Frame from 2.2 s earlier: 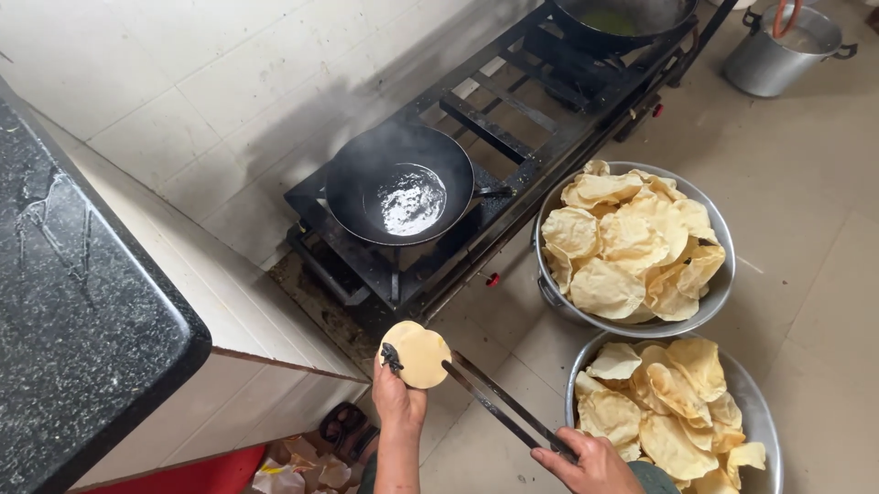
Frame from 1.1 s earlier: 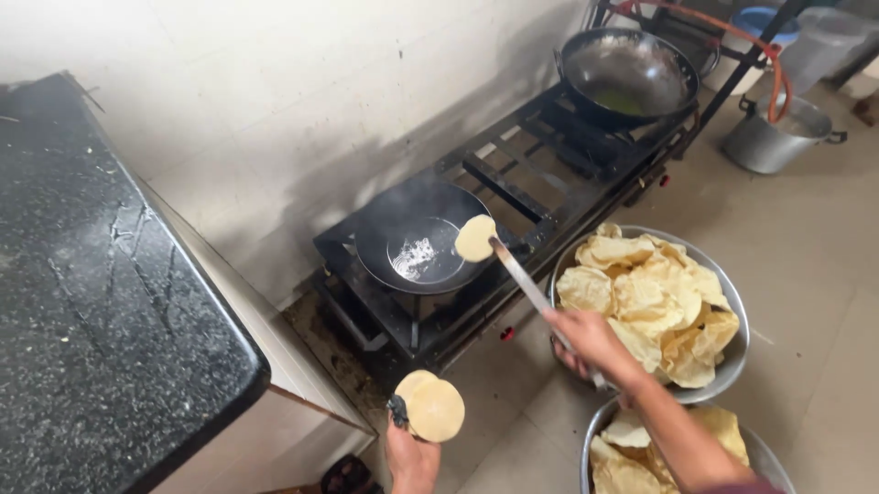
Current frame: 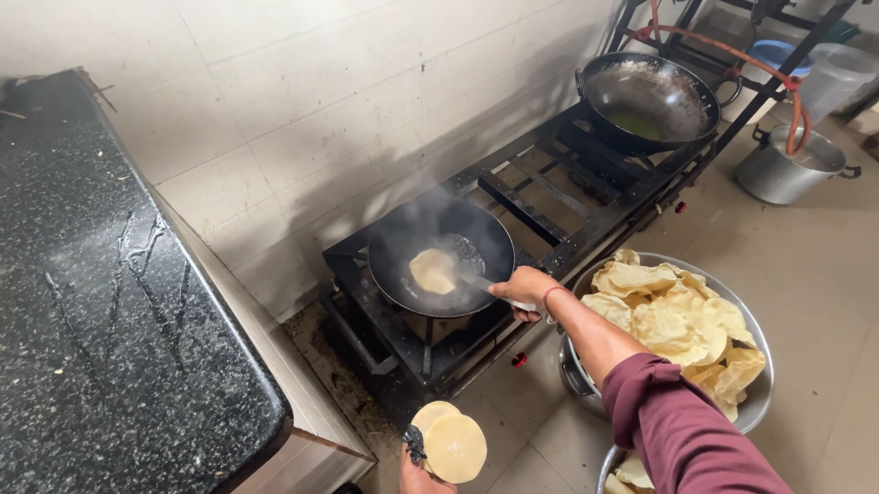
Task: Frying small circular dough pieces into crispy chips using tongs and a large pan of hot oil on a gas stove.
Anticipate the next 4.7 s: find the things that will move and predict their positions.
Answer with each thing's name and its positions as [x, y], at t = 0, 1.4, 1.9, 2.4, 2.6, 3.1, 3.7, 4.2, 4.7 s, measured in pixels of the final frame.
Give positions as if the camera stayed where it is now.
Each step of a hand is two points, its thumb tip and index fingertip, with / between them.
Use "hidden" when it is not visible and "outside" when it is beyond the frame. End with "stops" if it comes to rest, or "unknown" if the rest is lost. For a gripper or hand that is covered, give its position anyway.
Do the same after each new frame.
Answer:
metal tongs: [508, 295] [521, 275] [534, 298] [516, 305] [529, 312] outside outside outside outside
stack of raw dough discs: [448, 440] [446, 443] [443, 439] [445, 434] [450, 428] [453, 444] [453, 441] [431, 444] [428, 439]
round dough chip: [433, 270] [443, 237] [466, 238] [458, 253] [471, 254] [668, 444] outside stops
round dough chip: hidden hidden hidden hidden hidden hidden [464, 448] [446, 452] [443, 447]
left hand: [408, 433]/[422, 418] [405, 437]/[425, 419] [405, 432]/[426, 419] [409, 427]/[430, 413] [411, 425]/[433, 408] [433, 424]/[445, 412] [436, 432]/[431, 414] [412, 438]/[405, 420] [407, 436]/[402, 418]
right hand: [490, 289]/[517, 313] [526, 293]/[556, 302] [535, 331]/[557, 346] [523, 336]/[543, 353] [535, 341]/[548, 357] outside outside outside outside

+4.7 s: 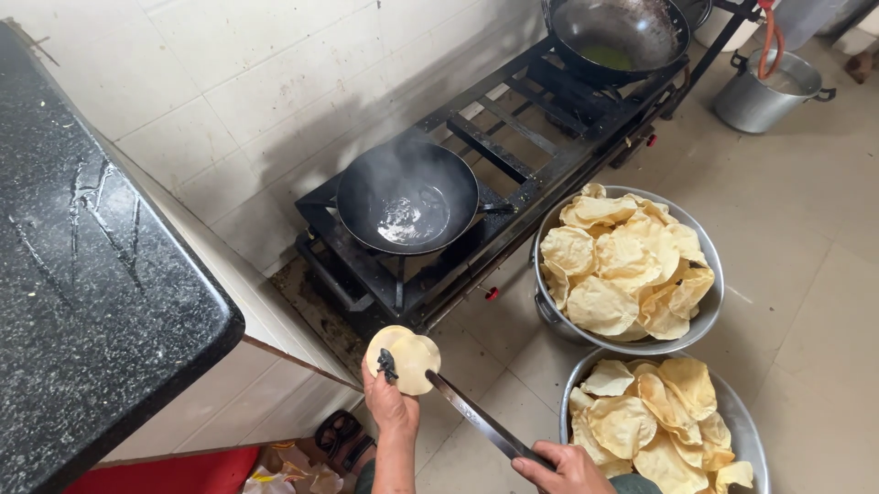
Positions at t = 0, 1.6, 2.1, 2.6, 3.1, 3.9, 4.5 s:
metal tongs: [490, 428] [468, 231] [471, 192] [489, 178] [473, 219] [469, 236] [472, 248]
stack of raw dough discs: [400, 358] hidden hidden hidden [426, 357] [423, 363] [422, 365]
round dough chip: [413, 364] [405, 207] [413, 178] [415, 142] [402, 157] [414, 185] [417, 197]
right hand: [521, 465]/[533, 470] [456, 223]/[474, 243] [472, 207]/[497, 207] [491, 196]/[520, 199] [481, 237]/[507, 253] [476, 263]/[497, 277] [478, 270]/[492, 280]

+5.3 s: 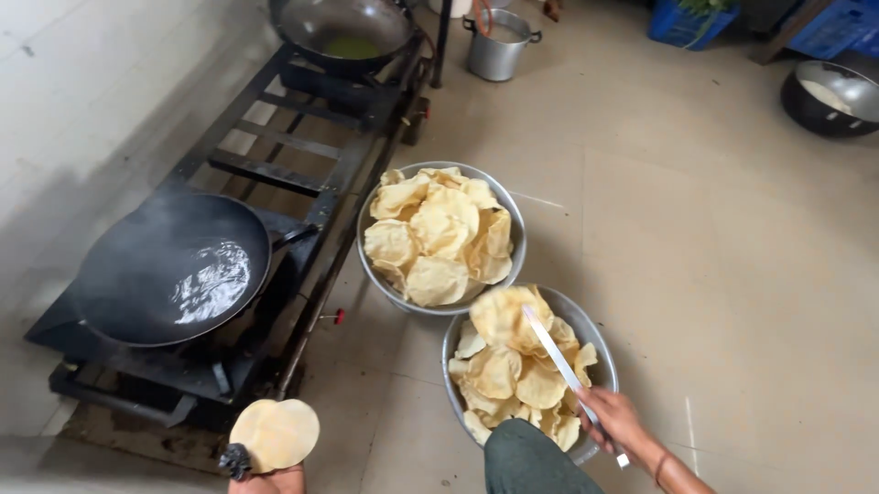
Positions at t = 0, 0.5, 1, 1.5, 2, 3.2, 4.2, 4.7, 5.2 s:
metal tongs: [567, 373] [558, 358] [386, 448] [338, 309] [263, 269] [228, 251] [212, 268] [223, 278] [216, 307]
stack of raw dough discs: [275, 434] [282, 425] [256, 443] [229, 458] [232, 455] [233, 454] [238, 459] [243, 455] [249, 434]
round dough chip: hidden hidden [278, 439] [233, 262] [171, 266] [127, 270] [82, 270] [90, 258] [96, 293]
left hand: [234, 441]/[253, 412] [236, 443]/[254, 412] [233, 453]/[220, 441] [208, 478]/[198, 459] [194, 480]/[204, 449] [192, 478]/[206, 443] [199, 482]/[216, 448] [202, 478]/[223, 445] [212, 458]/[232, 428]
right hand: [577, 388]/[578, 411] [573, 390]/[575, 408] [425, 465]/[442, 475] [355, 328]/[377, 349] [249, 263]/[277, 281] [233, 265]/[266, 255] [225, 286]/[270, 284] [234, 306]/[275, 309] [235, 327]/[269, 328]

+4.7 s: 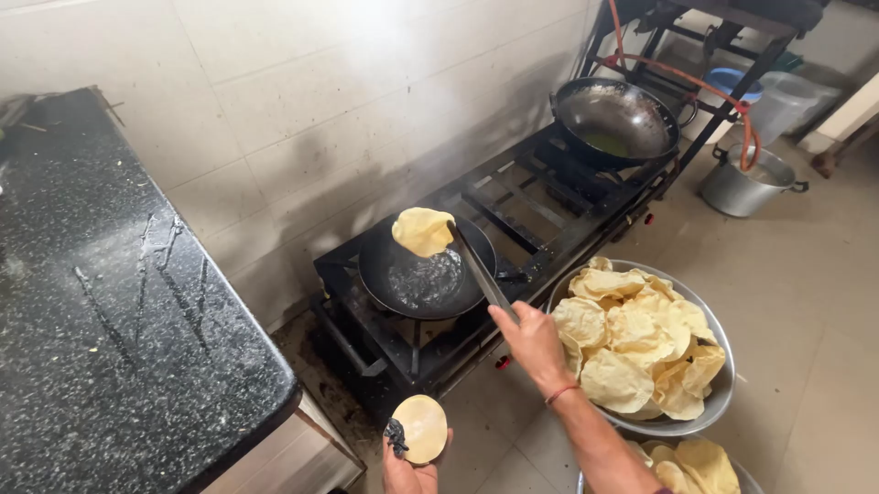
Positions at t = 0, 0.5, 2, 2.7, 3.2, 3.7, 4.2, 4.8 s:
metal tongs: [489, 284] [469, 302] outside outside [524, 476] [498, 294] [482, 295] [479, 292]
stack of raw dough discs: [418, 428] [417, 414] [442, 428] [419, 433] [412, 427] [414, 427] stops
round dough chip: [423, 232] [409, 255] hidden hidden hidden hidden hidden hidden
round dough chip: hidden hidden hidden [430, 441] [438, 398] [443, 256] [416, 272] [412, 268]
left hand: [388, 426]/[406, 410] [388, 416]/[407, 402] [413, 419]/[431, 407] [404, 427]/[400, 408] [390, 426]/[393, 409] [386, 426]/[393, 407] [391, 425]/[398, 405] [393, 425]/[400, 404]
right hand: [489, 308]/[510, 326] [476, 324]/[493, 338] outside outside outside [494, 288]/[503, 313] [468, 287]/[490, 310] [473, 289]/[497, 307]

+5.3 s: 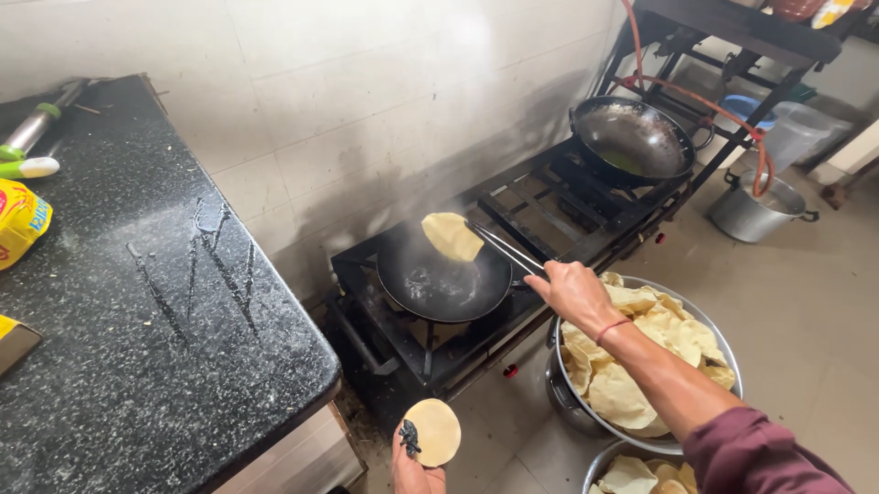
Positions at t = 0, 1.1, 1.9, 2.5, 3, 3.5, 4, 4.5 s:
metal tongs: [522, 261] [506, 314] [486, 328] [489, 336] outside outside outside outside
round dough chip: [452, 236] [451, 250] [439, 279] [444, 276] [633, 432] hidden hidden hidden
left hand: [403, 430]/[412, 410] [402, 431]/[413, 414] [400, 437]/[409, 422] [402, 426]/[415, 411] [415, 424]/[431, 413] [421, 425]/[437, 412] [418, 428]/[428, 414] [419, 428]/[421, 411]
right hand: [526, 278]/[554, 284] [511, 337]/[529, 356] [492, 351]/[508, 370] [494, 356]/[501, 381] outside outside outside outside

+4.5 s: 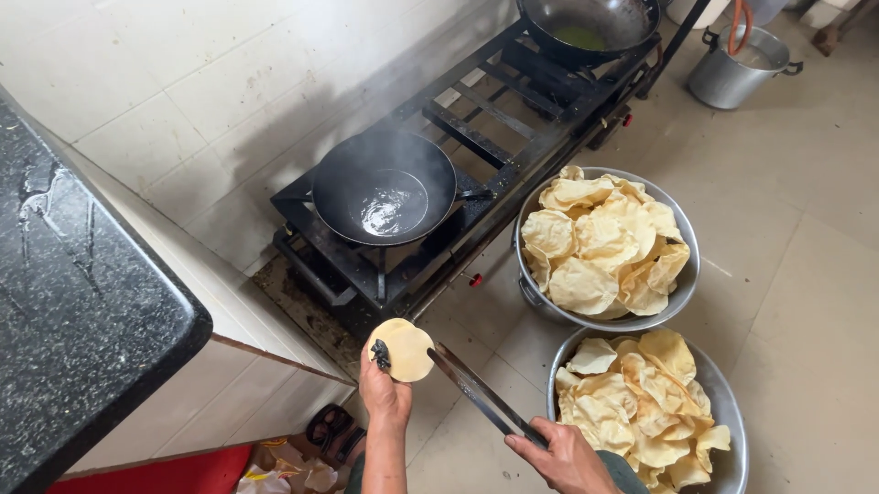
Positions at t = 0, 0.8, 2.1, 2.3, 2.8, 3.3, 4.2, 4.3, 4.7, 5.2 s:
metal tongs: [489, 402] [481, 387] [436, 211] [435, 210] [430, 180] [448, 162] [434, 230] [434, 235] [425, 244] [561, 294]
round dough chip: [407, 354] [405, 336] [373, 194] [367, 196] [367, 165] [360, 117] [373, 173] [380, 187] [371, 195] [507, 226]
right hand: [512, 440]/[535, 449] [514, 413]/[526, 432] [425, 205]/[449, 227] [426, 206]/[449, 226] [435, 195]/[462, 196] [448, 182]/[480, 198] [439, 246]/[461, 261] [435, 253]/[457, 267] [430, 265]/[452, 280] [570, 328]/[575, 348]

